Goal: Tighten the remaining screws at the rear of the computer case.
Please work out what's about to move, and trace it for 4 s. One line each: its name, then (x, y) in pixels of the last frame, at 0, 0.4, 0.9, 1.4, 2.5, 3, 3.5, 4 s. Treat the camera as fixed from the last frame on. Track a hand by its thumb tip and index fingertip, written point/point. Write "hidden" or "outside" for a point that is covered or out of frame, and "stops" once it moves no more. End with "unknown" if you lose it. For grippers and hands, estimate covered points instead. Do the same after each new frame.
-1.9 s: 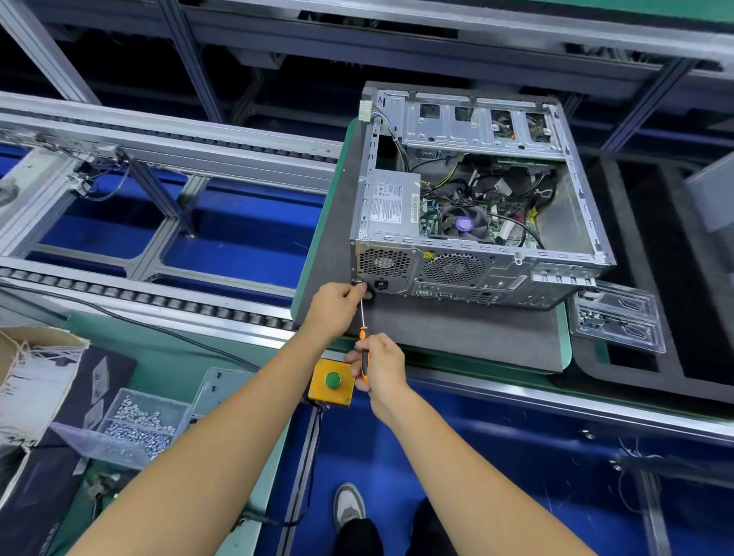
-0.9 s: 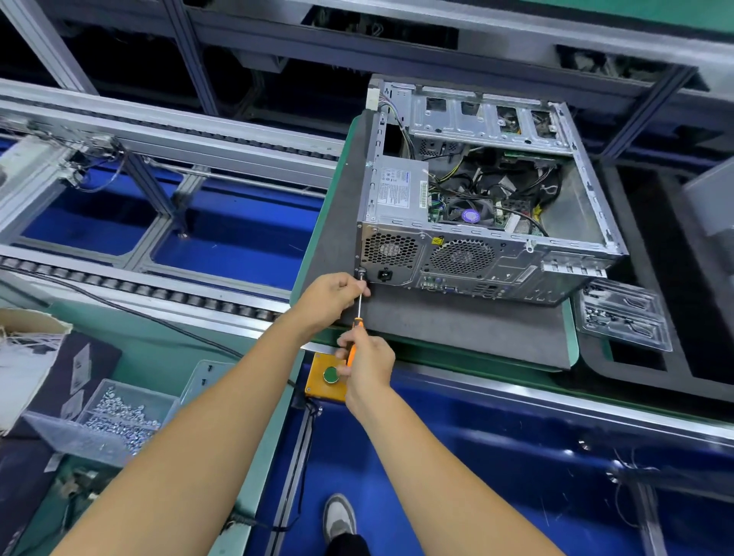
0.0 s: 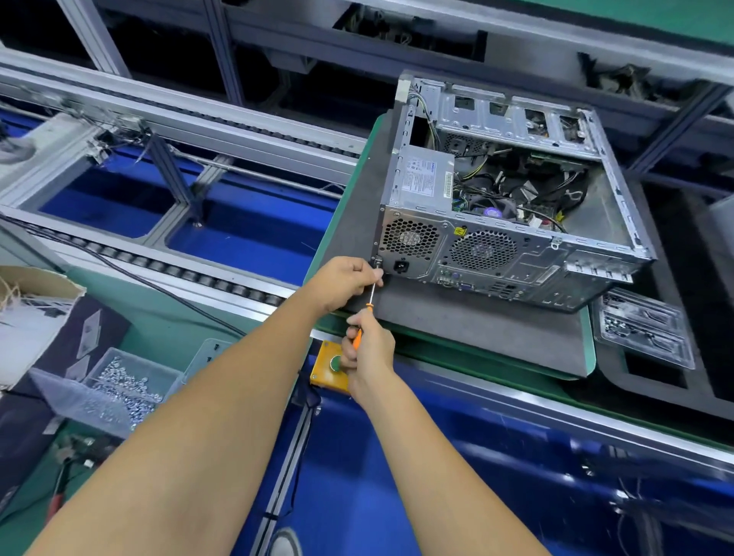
left hand: (379, 270)/(378, 286) (380, 271)/(381, 285) (380, 270)/(381, 285) (379, 267)/(379, 284) (384, 273)/(372, 284) (377, 275)/(379, 284) (377, 275)/(379, 284) (348, 274)/(364, 267)

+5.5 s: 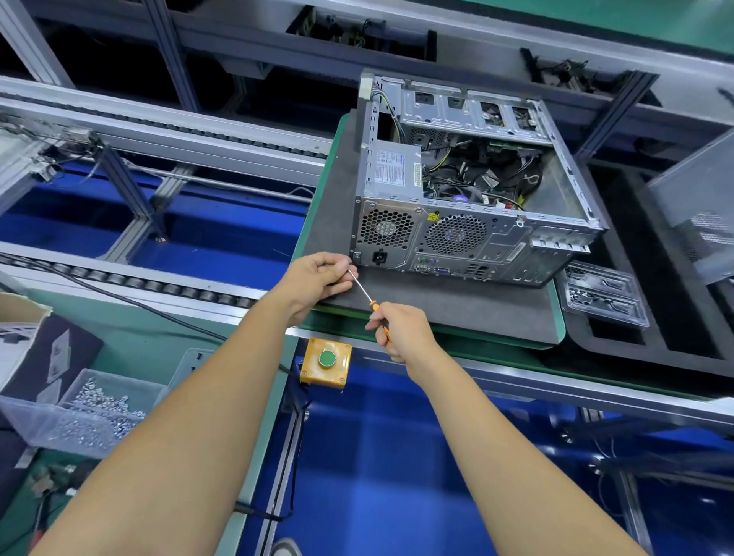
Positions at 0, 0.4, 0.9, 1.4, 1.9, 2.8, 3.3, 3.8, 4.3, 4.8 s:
orange and black screwdriver: (375, 306) (393, 319) (404, 325) (405, 319) (404, 316) stops
small silver screw: (349, 269) (380, 272) (403, 278) (404, 272) stops
left hand: (346, 264)/(350, 264) (381, 270)/(385, 266) (403, 279)/(392, 275) (402, 279)/(389, 278) (402, 275)/(399, 288) (405, 283)/(393, 291) (399, 284)/(392, 295) (398, 285)/(390, 295) (398, 289)/(392, 306) (403, 284)/(391, 304)
right hand: (379, 317)/(370, 326) (392, 333)/(382, 339) (401, 341)/(394, 346) (403, 328)/(393, 336) (401, 325)/(391, 333) (397, 324)/(386, 327) (398, 323)/(390, 329) (386, 324)/(383, 331) (394, 325)/(380, 332) (391, 330)/(392, 332)

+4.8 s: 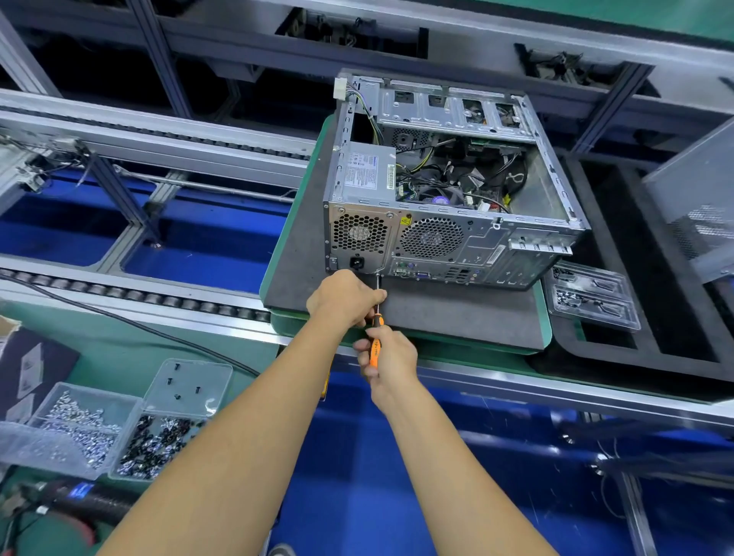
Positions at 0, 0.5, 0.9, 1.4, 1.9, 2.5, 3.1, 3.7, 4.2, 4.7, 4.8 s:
orange and black screwdriver: (377, 321) (377, 321) (381, 322) (382, 320) (379, 327) (376, 336) stops
small silver screw: (378, 273) (378, 272) (378, 275) (378, 274) (377, 281) (377, 289) stops
left hand: (382, 289)/(370, 310) (388, 286)/(374, 310) (435, 223)/(437, 172) (444, 220)/(412, 204) (447, 223)/(412, 209) (446, 233)/(410, 218) (448, 234)/(413, 219) (447, 177)/(429, 168) (395, 169)/(370, 160) stops
right hand: (369, 337)/(371, 339) (381, 338)/(378, 343) (378, 338)/(382, 342) (370, 336)/(378, 342) (379, 337)/(374, 347) (370, 352)/(371, 358) (369, 355)/(375, 356) (361, 364)/(371, 362) (368, 360)/(376, 364) (372, 351)/(369, 350) (367, 356)/(384, 354)

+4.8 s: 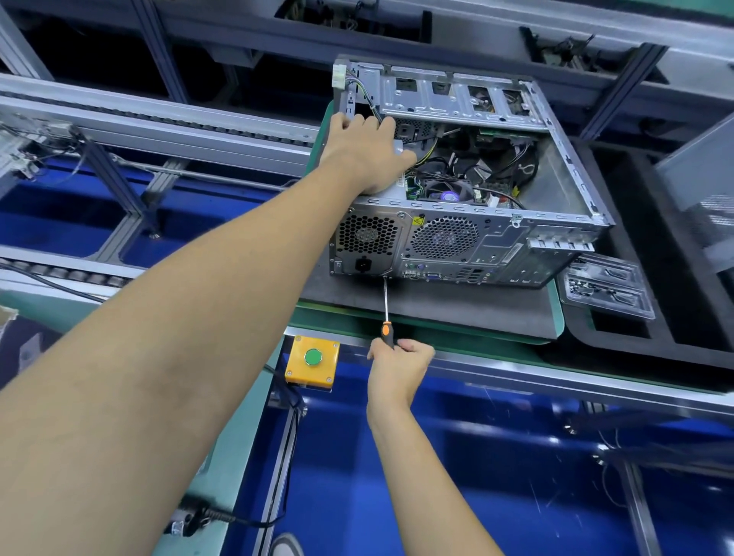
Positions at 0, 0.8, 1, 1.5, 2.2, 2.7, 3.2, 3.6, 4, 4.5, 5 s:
right hand: (376, 345)/(394, 343) (385, 347)/(378, 351) (377, 344)/(378, 342) (370, 341)/(376, 340) (368, 337)/(371, 339) (375, 345)/(382, 344) (377, 347)/(378, 342) (388, 345)/(384, 343) (373, 338)/(377, 344) (377, 335)/(367, 331) (378, 333)/(383, 337)

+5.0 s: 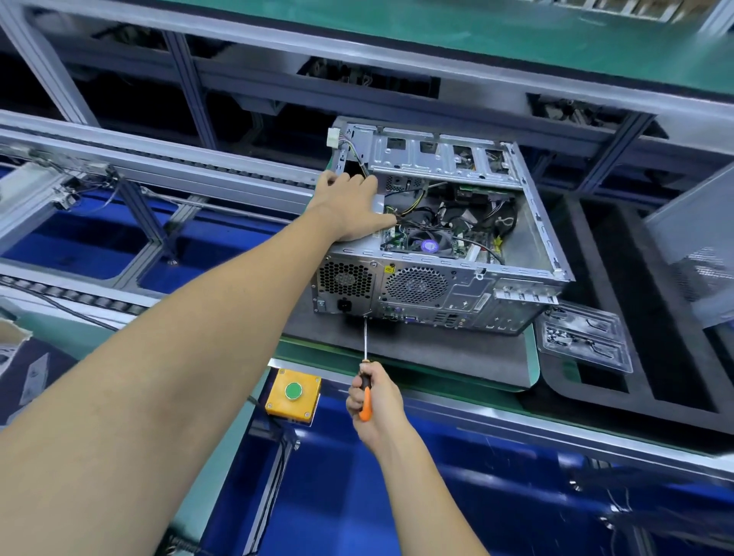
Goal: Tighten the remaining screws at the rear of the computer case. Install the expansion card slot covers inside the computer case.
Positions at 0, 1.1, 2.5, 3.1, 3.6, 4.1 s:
orange and black screwdriver: (366, 367) (509, 158) (572, 292) (576, 294) stops
left hand: (392, 215)/(366, 201) (472, 202)/(451, 191) (563, 339)/(555, 334) (572, 333)/(565, 328) (570, 327)/(570, 324) (567, 333)/(573, 327)
right hand: (355, 371)/(359, 376) (506, 169)/(513, 167) (577, 303)/(589, 300) (581, 303)/(591, 301) (585, 306)/(595, 302) (588, 304)/(593, 301)

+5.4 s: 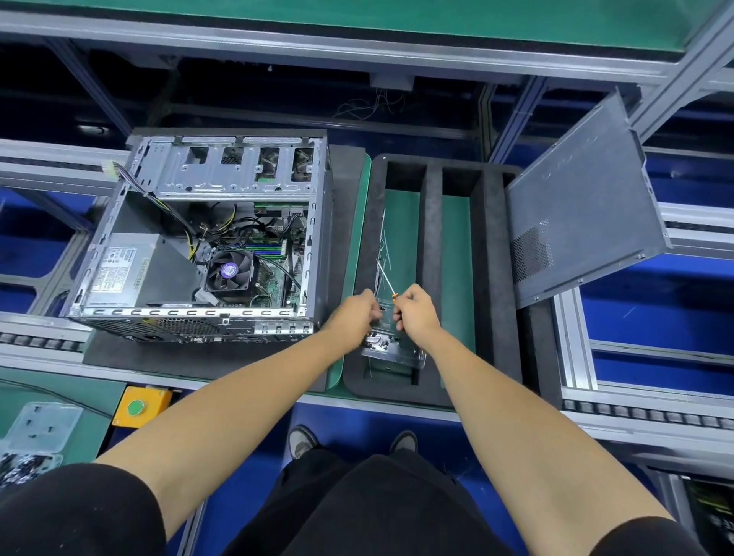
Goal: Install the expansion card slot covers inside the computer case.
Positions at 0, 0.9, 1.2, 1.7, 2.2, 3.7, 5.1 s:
orange and black screwdriver: (395, 295) (397, 296) (398, 297) (405, 296) (403, 297) (399, 297) (278, 122)
left hand: (374, 310)/(374, 318) (383, 346)/(381, 339) (384, 333)/(383, 329) (387, 313)/(387, 324) (374, 349)/(375, 335) (369, 334)/(360, 336) (240, 139)/(238, 143)
right hand: (399, 302)/(402, 302) (402, 303)/(405, 304) (403, 303)/(407, 305) (408, 302)/(411, 303) (407, 303)/(412, 304) (405, 301)/(407, 304) (298, 121)/(287, 115)

